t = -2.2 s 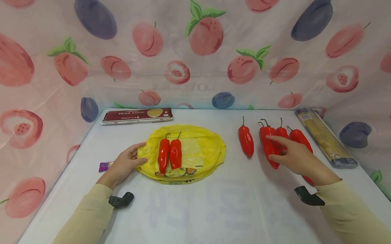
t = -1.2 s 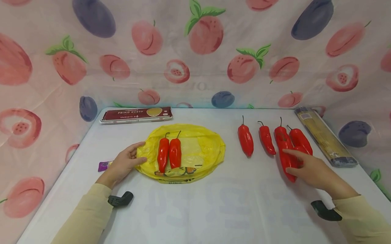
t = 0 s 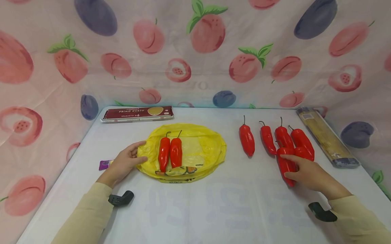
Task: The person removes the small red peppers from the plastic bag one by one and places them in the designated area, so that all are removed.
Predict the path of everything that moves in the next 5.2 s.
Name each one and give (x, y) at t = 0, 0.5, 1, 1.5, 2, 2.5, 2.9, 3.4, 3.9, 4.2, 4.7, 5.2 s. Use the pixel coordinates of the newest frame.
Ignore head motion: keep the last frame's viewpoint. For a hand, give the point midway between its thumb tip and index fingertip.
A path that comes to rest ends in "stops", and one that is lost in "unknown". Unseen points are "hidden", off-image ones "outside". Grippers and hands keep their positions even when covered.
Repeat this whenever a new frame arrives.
red chili pepper: (176, 152) (176, 152) (176, 152) (176, 152) (176, 152) (176, 152) (176, 152) (176, 152) (176, 152) (176, 153) (181, 149) (186, 148)
right hand: (284, 167) (283, 166) (284, 166) (288, 157) (266, 145) (228, 143) (205, 146) (186, 149) (175, 151) (173, 152) (177, 152) (182, 151)

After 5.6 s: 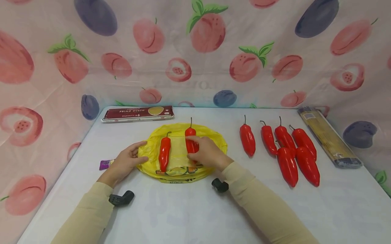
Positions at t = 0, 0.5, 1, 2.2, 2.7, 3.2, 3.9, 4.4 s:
red chili pepper: (192, 145) (199, 144) (217, 144) (259, 156) (264, 160) stops
right hand: (188, 147) (196, 147) (214, 148) (256, 160) (262, 164) stops

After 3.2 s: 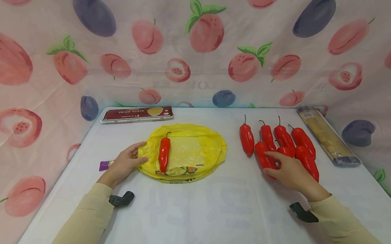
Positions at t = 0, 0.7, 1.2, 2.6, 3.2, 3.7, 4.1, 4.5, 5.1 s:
right hand: (265, 164) (263, 163) (263, 162) (258, 151) (220, 144) (186, 146) (170, 150) (163, 150) (162, 152)

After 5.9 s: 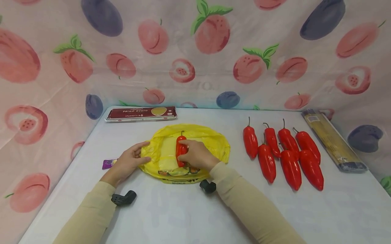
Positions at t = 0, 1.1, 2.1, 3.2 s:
red chili pepper: (181, 152) (200, 143) (228, 145) hidden
right hand: (180, 150) (200, 141) (227, 143) unknown

